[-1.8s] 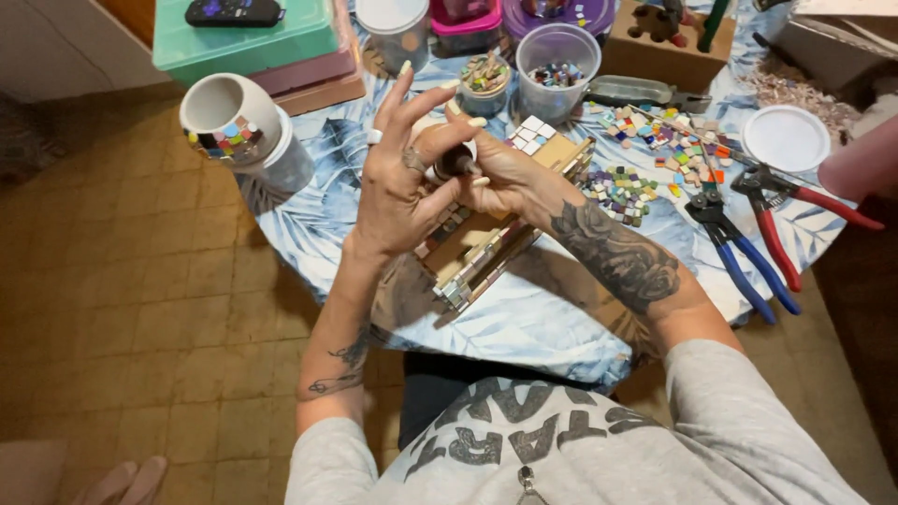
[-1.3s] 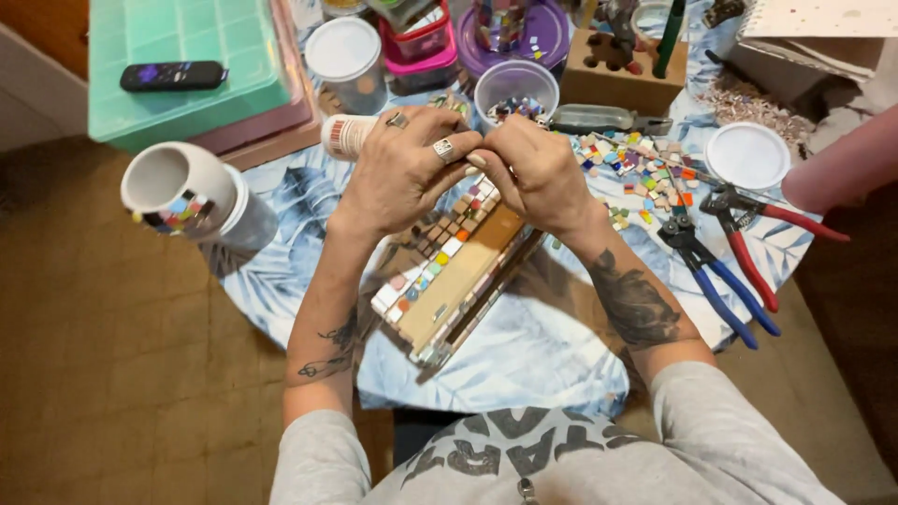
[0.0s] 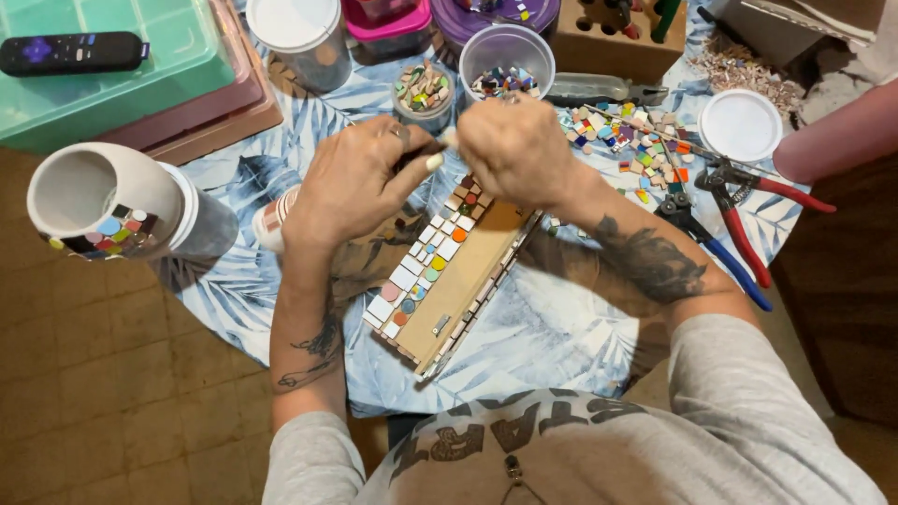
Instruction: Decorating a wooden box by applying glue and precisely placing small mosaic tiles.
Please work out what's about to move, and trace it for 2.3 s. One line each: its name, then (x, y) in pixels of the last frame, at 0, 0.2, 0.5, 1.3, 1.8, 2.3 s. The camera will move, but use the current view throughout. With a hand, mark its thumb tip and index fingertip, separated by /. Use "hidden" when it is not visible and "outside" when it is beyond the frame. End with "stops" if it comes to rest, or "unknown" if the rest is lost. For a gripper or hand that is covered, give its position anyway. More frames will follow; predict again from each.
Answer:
white glue bottle with brown nozzle: (302, 213) (301, 203) (317, 188) (333, 192) (365, 196) (375, 202)
thin wooden skewer: hidden hidden hidden (511, 130) (637, 115) (659, 113)
left hand: (437, 155)/(429, 146) (431, 143)/(430, 124) (432, 139)/(447, 109) (443, 164)/(467, 127) (466, 187)/(482, 162) (469, 192)/(481, 173)
right hand: (459, 135)/(481, 154) (495, 54)/(473, 69) (501, 53)/(478, 67) (529, 130)/(516, 125) (517, 164)/(501, 170) (507, 173)/(503, 177)

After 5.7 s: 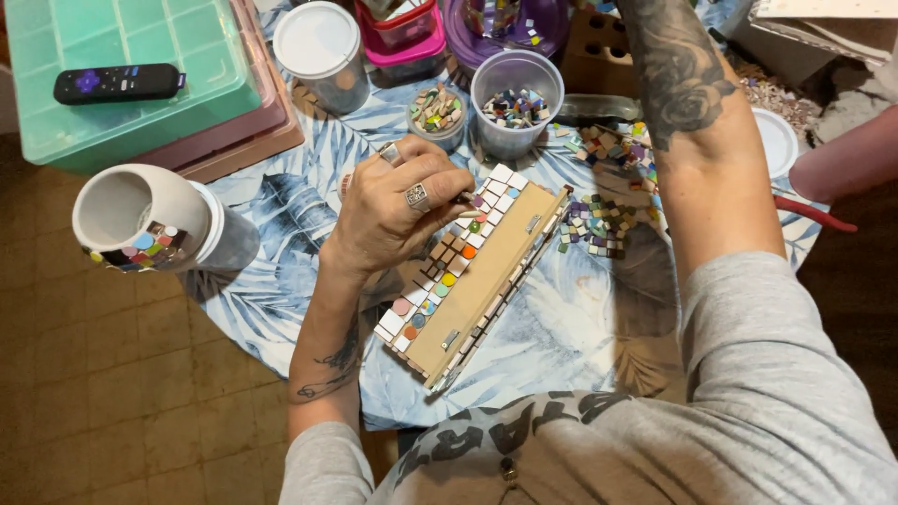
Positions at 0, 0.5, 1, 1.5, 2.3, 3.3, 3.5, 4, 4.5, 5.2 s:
white glue bottle with brown nozzle: (362, 188) (360, 193) (423, 166) (406, 189) (410, 192) (435, 206) (437, 202) outside (693, 336) (659, 338)
scissors with black and red handles: hidden hidden (609, 43) (401, 138) (417, 147) (457, 159) (460, 150) (865, 301) (864, 317) (736, 321)
left hand: (471, 204)/(477, 179) (474, 203)/(480, 178) (476, 182)/(462, 155) (436, 193)/(447, 157) (462, 207)/(437, 212) (480, 214)/(433, 221) (483, 212)/(449, 205) outside/(759, 446) (746, 348)/(715, 339) (697, 339)/(705, 330)

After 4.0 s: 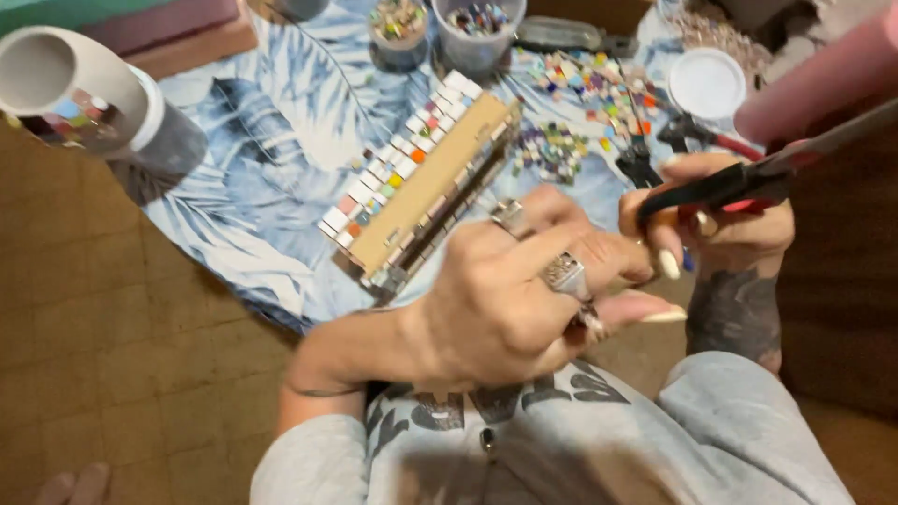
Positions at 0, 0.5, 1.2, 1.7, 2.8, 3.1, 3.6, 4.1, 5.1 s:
white glue bottle with brown nozzle: (578, 325) (616, 217) (591, 232) (615, 241) (615, 296) (616, 311) (618, 248) (609, 242) (616, 270)
scissors with black and red handles: (765, 171) (771, 211) (662, 217) (675, 224) (702, 258) (702, 258) (797, 255) (738, 275) (788, 212)
left hand: (661, 303)/(639, 253) (661, 224)/(636, 222) (625, 233)/(632, 224) (653, 235)/(622, 243) (650, 304)/(641, 294) (636, 322)/(644, 302) (639, 241)/(636, 230) (630, 236)/(620, 224) (644, 255)/(641, 243)
right hand: (708, 231)/(672, 164) (731, 289)/(700, 218) (724, 278)/(709, 196) (714, 292)/(725, 207) (689, 303)/(717, 257) (676, 311)/(713, 256) outside (835, 321)/(823, 229) (836, 294)/(801, 217)

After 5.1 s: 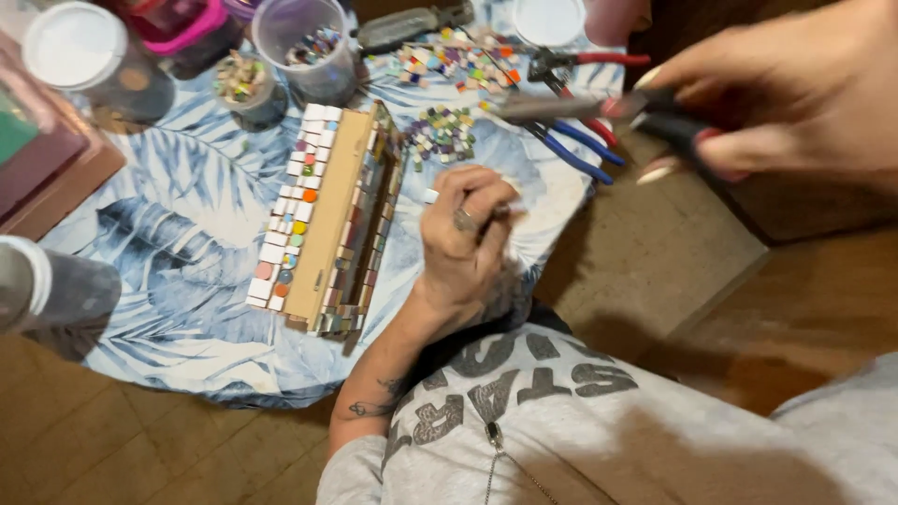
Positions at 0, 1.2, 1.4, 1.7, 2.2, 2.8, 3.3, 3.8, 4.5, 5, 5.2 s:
white glue bottle with brown nozzle: (502, 224) (392, 187) (391, 192) (383, 189) (372, 207) (274, 67) (150, 104) (120, 131) (132, 104) (165, 74) (170, 74)
left hand: (519, 201)/(510, 192) (384, 176)/(396, 167) (380, 172)/(389, 164) (379, 175)/(386, 166) (380, 232)/(385, 210) (444, 254)/(471, 246) (219, 181)/(116, 111) (187, 153)/(113, 117) (203, 128)/(128, 120) (226, 128)/(98, 66) (207, 124)/(126, 57)

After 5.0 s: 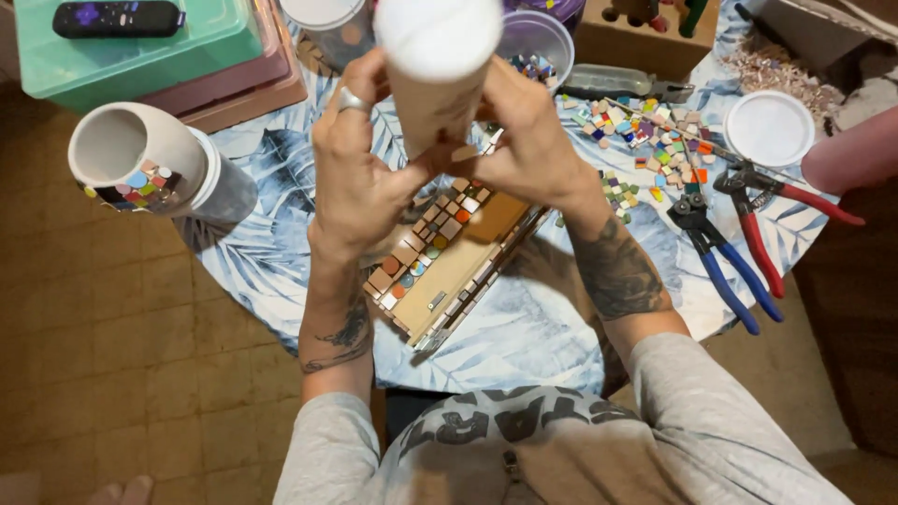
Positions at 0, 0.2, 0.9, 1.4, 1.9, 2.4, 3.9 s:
white glue bottle with brown nozzle: (438, 70) (445, 73) (416, 81) (422, 83) (427, 85) (558, 15) (428, 255)
left hand: (465, 142)/(393, 45) (456, 135)/(417, 43) (447, 128)/(410, 61) (455, 131)/(402, 69) (457, 133)/(406, 63) (480, 177)/(488, 83) (434, 347)/(358, 292)
right hand: (424, 156)/(440, 70) (441, 140)/(439, 40) (418, 148)/(431, 80) (414, 157)/(438, 101) (422, 152)/(448, 102) outside (423, 268)/(415, 228)

